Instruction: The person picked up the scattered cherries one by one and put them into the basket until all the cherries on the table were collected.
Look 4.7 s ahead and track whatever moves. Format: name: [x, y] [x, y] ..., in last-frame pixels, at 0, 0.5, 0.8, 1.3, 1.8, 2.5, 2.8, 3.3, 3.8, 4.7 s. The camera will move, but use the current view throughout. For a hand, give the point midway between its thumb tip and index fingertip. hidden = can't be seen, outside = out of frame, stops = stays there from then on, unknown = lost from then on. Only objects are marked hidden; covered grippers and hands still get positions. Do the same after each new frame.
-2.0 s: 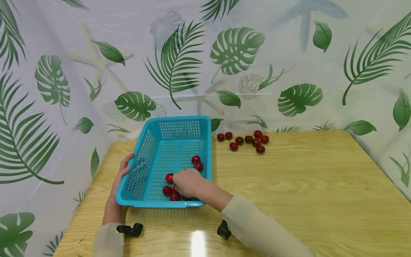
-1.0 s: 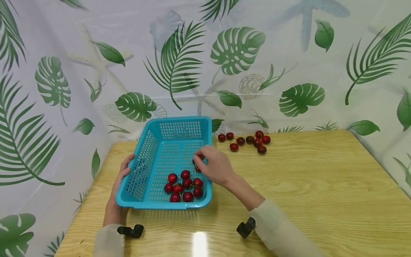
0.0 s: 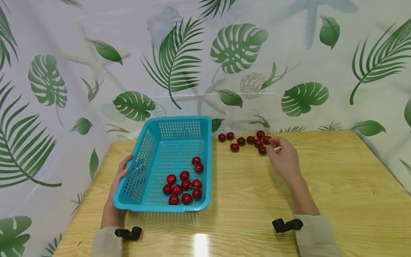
dark red cherry: [262, 150] [262, 150] [262, 150] [262, 150] [262, 150] [262, 150] [262, 150] [261, 149] [261, 150] [266, 160]

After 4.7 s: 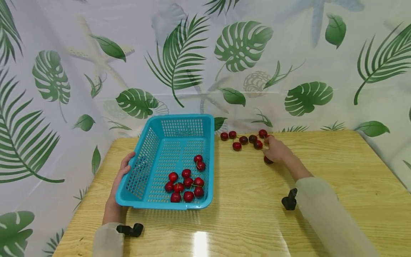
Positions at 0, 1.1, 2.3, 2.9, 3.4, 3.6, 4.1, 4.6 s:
dark red cherry: [268, 159] [242, 148] [169, 187] [170, 195] stops
right hand: [266, 144] [245, 133] [189, 186] [190, 191] [190, 190] [189, 188] [184, 174] [207, 148]

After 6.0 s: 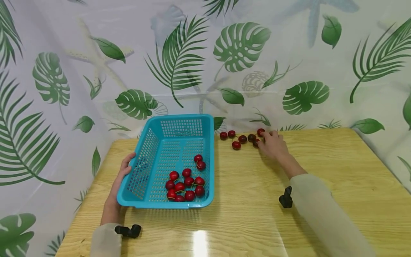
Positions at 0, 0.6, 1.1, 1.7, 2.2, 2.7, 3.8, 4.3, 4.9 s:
dark red cherry: [256, 143] [256, 143] [257, 143] [255, 145] [253, 141] [226, 134] [177, 165] [181, 180] [182, 175]
right hand: [263, 136] [266, 136] [263, 141] [264, 147] [262, 141] [239, 136] [196, 164] [200, 176] [202, 177]

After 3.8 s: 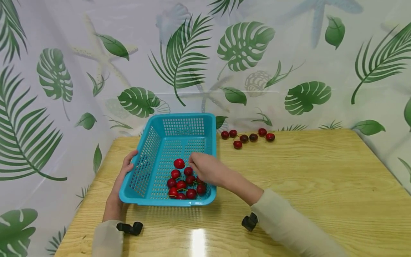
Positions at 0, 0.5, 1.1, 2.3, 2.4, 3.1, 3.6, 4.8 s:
dark red cherry: [179, 163] [182, 178] [184, 174] stops
dark red cherry: [253, 137] [253, 137] [253, 137] [253, 137] [253, 137] hidden hidden [254, 146]
right hand: [198, 162] [202, 174] [204, 176] [197, 171] [195, 167] [238, 134] [251, 136] [255, 143]

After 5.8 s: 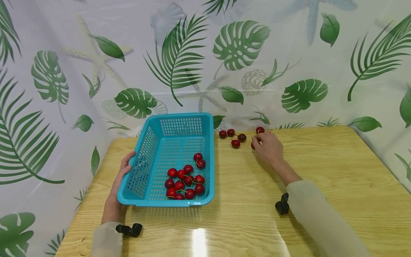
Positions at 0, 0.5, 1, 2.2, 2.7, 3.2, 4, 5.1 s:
dark red cherry: [253, 146] [257, 149] [255, 146] [222, 134] [189, 141] [179, 154] [186, 162] [188, 163]
right hand: [256, 139] [261, 136] [259, 134] [233, 129] [207, 141] [194, 152] [198, 160] [193, 151]

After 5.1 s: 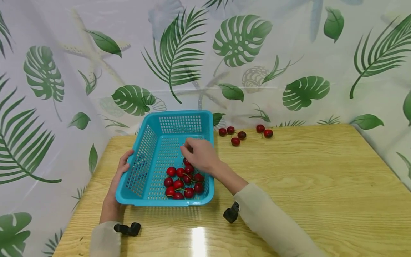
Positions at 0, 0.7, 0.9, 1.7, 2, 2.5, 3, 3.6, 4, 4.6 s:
right hand: [192, 149] [218, 148] [233, 143] [254, 137] [253, 139] [248, 136] [237, 134] [242, 135] [243, 137] [241, 142]

